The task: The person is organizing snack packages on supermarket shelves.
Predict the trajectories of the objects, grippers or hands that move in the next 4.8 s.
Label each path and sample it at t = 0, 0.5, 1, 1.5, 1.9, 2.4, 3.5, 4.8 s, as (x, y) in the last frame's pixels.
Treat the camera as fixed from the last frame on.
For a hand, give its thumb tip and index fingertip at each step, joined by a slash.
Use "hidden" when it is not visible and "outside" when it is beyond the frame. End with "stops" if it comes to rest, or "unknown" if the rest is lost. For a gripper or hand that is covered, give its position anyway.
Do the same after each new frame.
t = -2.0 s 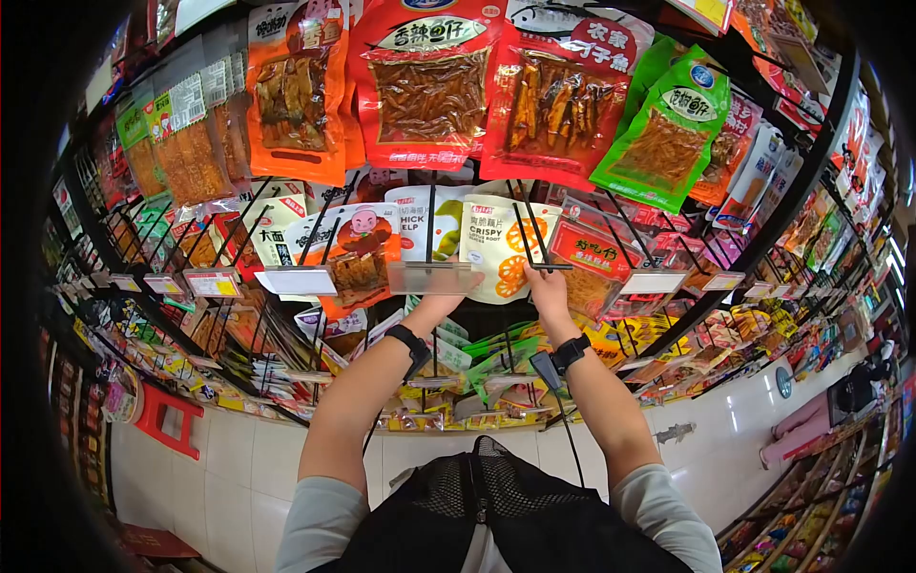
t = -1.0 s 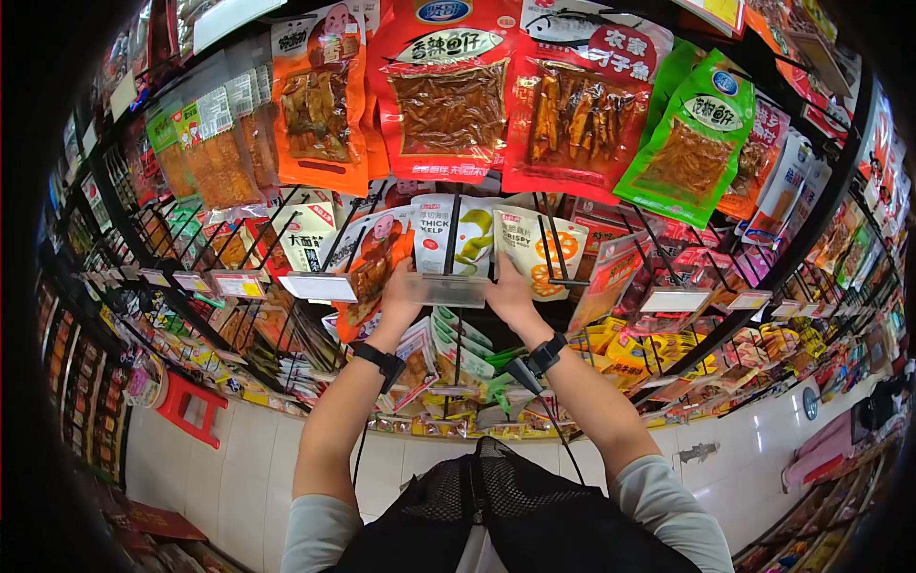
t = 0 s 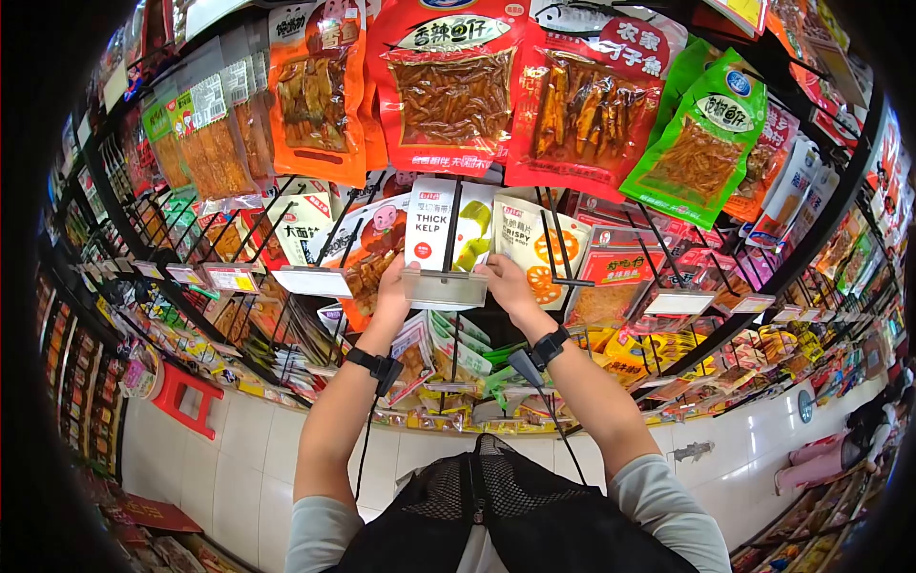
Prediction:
white Thick Kelp pouch: (449, 241) (445, 273) (444, 324) (425, 383) (352, 422) (226, 486) (125, 453) (94, 381)
left hand: (418, 261)/(423, 255) (404, 292)/(416, 284) (398, 344)/(408, 332) (390, 416)/(394, 398) (337, 455)/(344, 440) (236, 511)/(237, 498) (136, 466)/(140, 464) (97, 391)/(100, 391)
right hand: (479, 267)/(478, 262) (477, 285)/(466, 281) (483, 339)/(468, 328) (472, 404)/(463, 396) (390, 434)/(381, 423) (238, 480)/(234, 475) (130, 440)/(130, 443) (100, 379)/(102, 379)

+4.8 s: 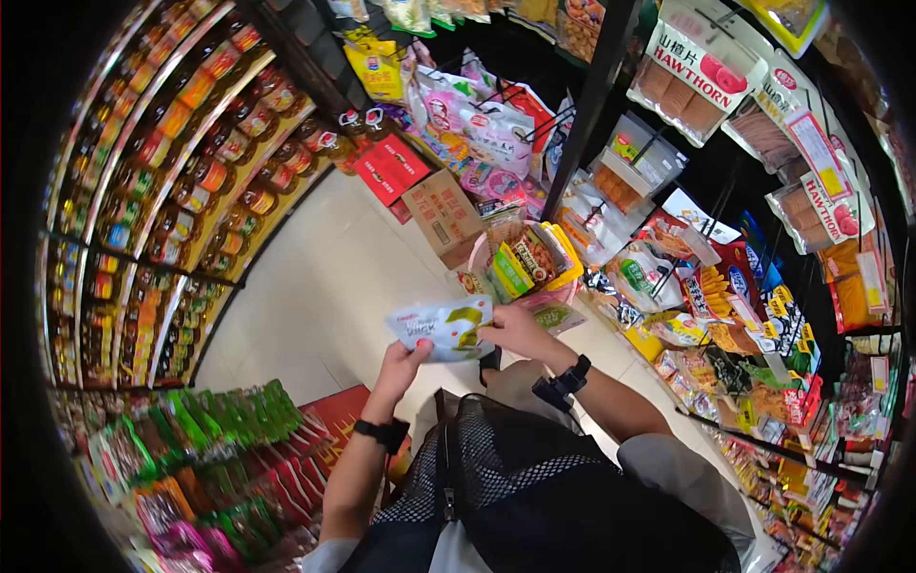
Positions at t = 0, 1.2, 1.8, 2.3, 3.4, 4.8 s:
left hand: (429, 342)/(433, 337) (483, 255)/(491, 258) (504, 232)/(515, 233) (529, 234)/(533, 237) (525, 241)/(529, 241) (526, 233)/(532, 235)
right hand: (478, 333)/(473, 323) (506, 295)/(507, 289) (537, 266)/(539, 269) (562, 269)/(568, 264) (564, 256)/(568, 250) (562, 254)/(562, 256)

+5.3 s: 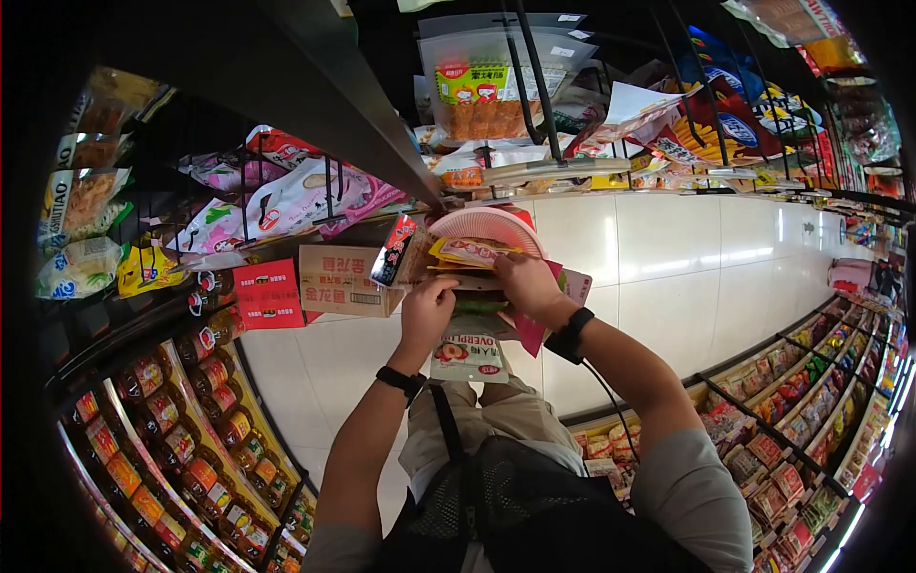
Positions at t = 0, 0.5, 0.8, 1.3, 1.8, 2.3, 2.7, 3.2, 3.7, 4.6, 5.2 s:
yellow dried tofu packet: (472, 249) (480, 216) (479, 222) (491, 221) (487, 228) (480, 230) (482, 237) (470, 298) (538, 400) (720, 421) (788, 413)
yellow dried tofu packet: (467, 262) (474, 241) (475, 251) (484, 244) hidden hidden hidden hidden hidden hidden hidden
left hand: (450, 290)/(453, 282) (451, 261)/(447, 249) (449, 257)/(438, 238) (449, 240)/(440, 221) (446, 242)/(445, 231) (442, 258)/(441, 250) (451, 269)/(451, 262) (409, 264)/(411, 259) (496, 381)/(499, 342) (702, 418)/(705, 408) (784, 407)/(784, 400)
right hand: (503, 275)/(503, 267) (520, 210)/(523, 210) (525, 227)/(523, 222) (531, 217)/(533, 214) (532, 220)/(532, 214) (514, 214)/(516, 211) (535, 246)/(530, 218) (530, 317)/(509, 282) (585, 398)/(575, 377) (724, 430)/(725, 417) (781, 423)/(783, 418)

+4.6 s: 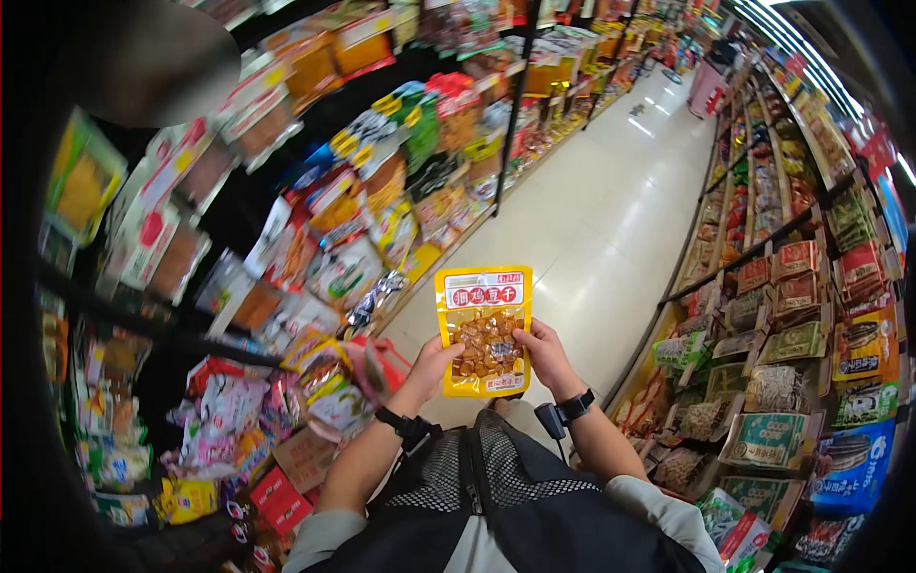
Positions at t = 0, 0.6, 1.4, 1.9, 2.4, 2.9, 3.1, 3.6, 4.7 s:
yellow dried tofu packet: (484, 331) (630, 242) (653, 131) (666, 95) (681, 89) (693, 72) (691, 69) (694, 56) (669, 23)
left hand: (462, 345)/(469, 336) (616, 243)/(617, 239) (643, 129)/(644, 130) (660, 94)/(660, 95) (675, 86)/(675, 88) (687, 71)/(688, 73) (687, 67)/(687, 68) (691, 55)/(690, 56) (668, 22)/(667, 23)
right hand: (516, 332)/(509, 322) (651, 252)/(647, 247) (668, 137)/(666, 135) (678, 100)/(678, 99) (690, 94)/(690, 93) (701, 75)/(701, 74) (699, 74)/(699, 73) (700, 59)/(700, 58) (674, 25)/(672, 24)

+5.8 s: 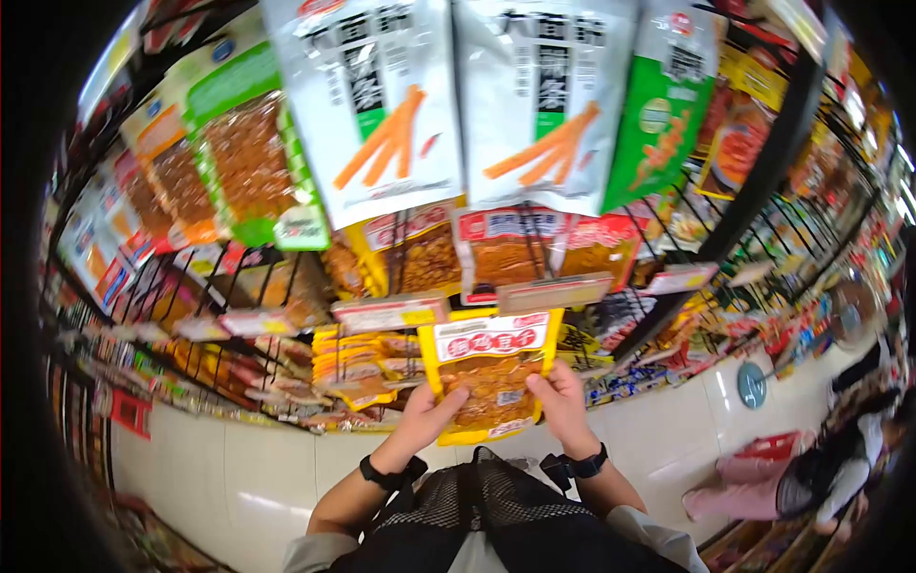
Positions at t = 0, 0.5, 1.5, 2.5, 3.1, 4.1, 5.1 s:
yellow dried tofu packet: (490, 374) (420, 384) (331, 367) (344, 274) stops
clear spicy strip packet with red and black top: (261, 270) (261, 270) (261, 270) (261, 270) (261, 270) (261, 275) (240, 330)
left hand: (461, 393)/(466, 379) (394, 403)/(400, 389) (297, 375)/(308, 363) (308, 281)/(310, 277) (320, 314)/(311, 290) (265, 312)/(265, 302) (215, 327)/(217, 330)
right hand: (530, 380)/(526, 366) (455, 382)/(452, 369) (346, 372)/(346, 355) (351, 289)/(354, 279) (382, 302)/(389, 295) (292, 320)/(295, 305) (265, 344)/(267, 342)

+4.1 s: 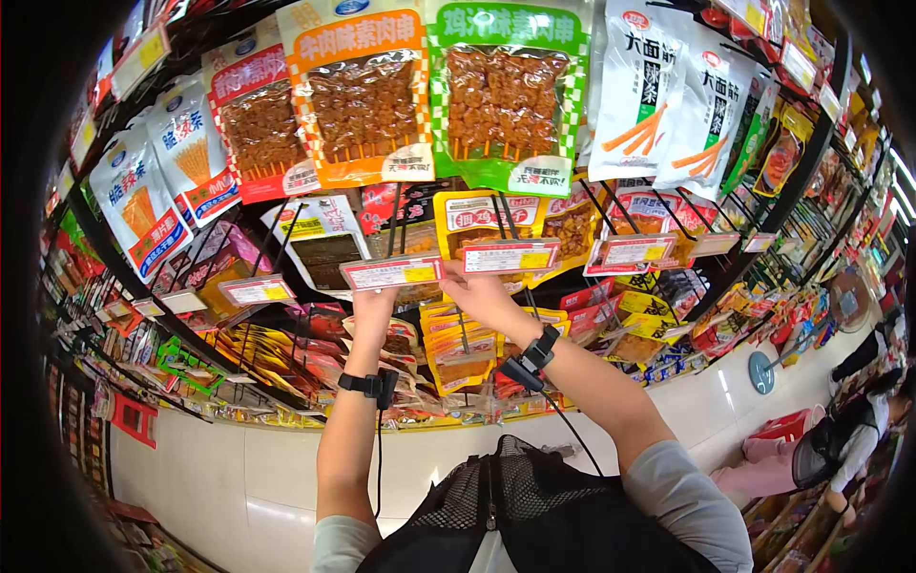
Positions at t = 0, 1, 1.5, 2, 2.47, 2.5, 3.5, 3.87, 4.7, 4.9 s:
clear spicy strip packet with red and black top: (399, 236) (389, 292) (390, 352) (357, 461) (261, 513) (255, 517) (127, 478) (118, 466) (90, 445) (81, 438)
left hand: (397, 279)/(393, 269) (349, 290)/(353, 293) (348, 370)/(349, 375) (350, 484)/(354, 486) (281, 529)/(283, 524) (275, 531)/(277, 526) (140, 491)/(142, 488) (126, 476)/(128, 473) (97, 453)/(98, 451) (88, 447)/(90, 446)
right hand: (444, 284)/(442, 269) (422, 308)/(418, 307) (432, 373)/(425, 373) (396, 454)/(392, 452) (278, 495)/(279, 494) (270, 498)/(271, 498) (136, 470)/(136, 471) (126, 458)/(126, 458) (95, 439)/(95, 440) (86, 434)/(87, 436)

